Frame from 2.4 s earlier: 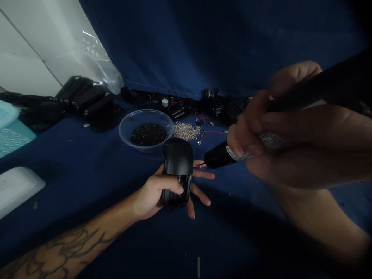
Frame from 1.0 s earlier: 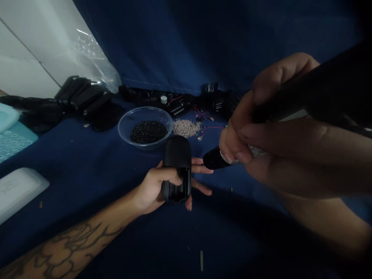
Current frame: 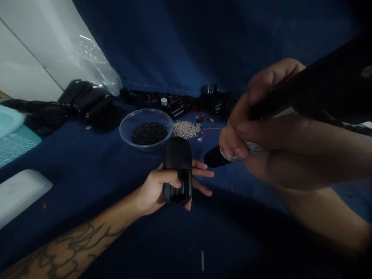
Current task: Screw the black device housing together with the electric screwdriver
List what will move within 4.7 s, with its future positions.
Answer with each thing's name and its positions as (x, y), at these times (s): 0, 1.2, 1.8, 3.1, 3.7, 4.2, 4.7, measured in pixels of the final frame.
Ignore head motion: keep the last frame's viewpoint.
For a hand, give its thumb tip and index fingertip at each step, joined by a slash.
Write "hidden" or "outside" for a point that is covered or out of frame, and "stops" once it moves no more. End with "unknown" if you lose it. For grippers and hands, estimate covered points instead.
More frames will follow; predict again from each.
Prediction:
black electric screwdriver: (291, 110) (282, 106) (237, 113) (286, 109) (283, 110) stops
left hand: (183, 184)/(207, 166) (182, 188)/(201, 169) (185, 187)/(197, 172) (191, 186)/(202, 166) stops
right hand: (229, 127)/(257, 98) (230, 123)/(260, 102) (209, 130)/(220, 123) (223, 143)/(245, 116) (227, 143)/(255, 112) (230, 140)/(259, 114) (221, 142)/(251, 121)

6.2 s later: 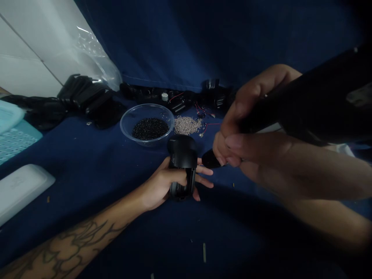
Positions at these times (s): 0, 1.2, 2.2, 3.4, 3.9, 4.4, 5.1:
black electric screwdriver: (282, 112) hidden (235, 104) (240, 101) (253, 97) (246, 98) (247, 98)
left hand: (191, 182)/(204, 161) (191, 180)/(206, 164) (192, 180)/(206, 166) (190, 159)/(199, 159) (175, 144)/(200, 167) (179, 144)/(202, 167) (177, 142)/(203, 170)

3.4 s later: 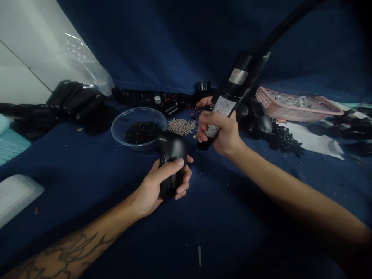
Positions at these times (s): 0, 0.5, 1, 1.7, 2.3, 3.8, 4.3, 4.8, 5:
black computer mouse housing: (173, 164) (172, 167) (178, 168) (176, 168) (179, 177) (174, 169) (174, 169) stops
black electric screwdriver: (228, 99) (240, 95) (233, 96) (235, 96) (193, 29) (271, 105) (271, 111) (265, 114) (265, 116)
left hand: (183, 160)/(193, 160) (167, 146)/(194, 168) (171, 146)/(196, 168) (169, 144)/(197, 171) (173, 152)/(200, 188) (165, 145)/(201, 156) (166, 146)/(201, 157) (167, 147)/(202, 158) (168, 148)/(203, 159)
right hand: (204, 113)/(207, 107) (220, 97)/(227, 95) (210, 103)/(215, 103) (210, 101)/(216, 103) (164, 9)/(179, 34) (260, 80)/(257, 90) (239, 94)/(252, 86) (240, 106)/(257, 105) (249, 101)/(254, 102)

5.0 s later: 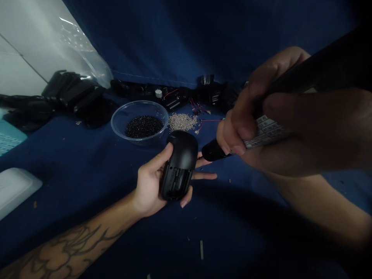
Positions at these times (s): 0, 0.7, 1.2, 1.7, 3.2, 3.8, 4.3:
black computer mouse housing: (179, 165) (177, 166) (172, 162) (172, 162) (171, 163) (173, 162) (176, 165)
black electric screwdriver: (286, 104) (279, 107) (275, 108) (254, 120) (267, 126) (256, 127) (282, 132)
left hand: (171, 143)/(206, 154) (170, 142)/(206, 154) (162, 139)/(197, 149) (163, 139)/(194, 148) (166, 141)/(195, 151) (166, 141)/(192, 146) (170, 142)/(201, 155)

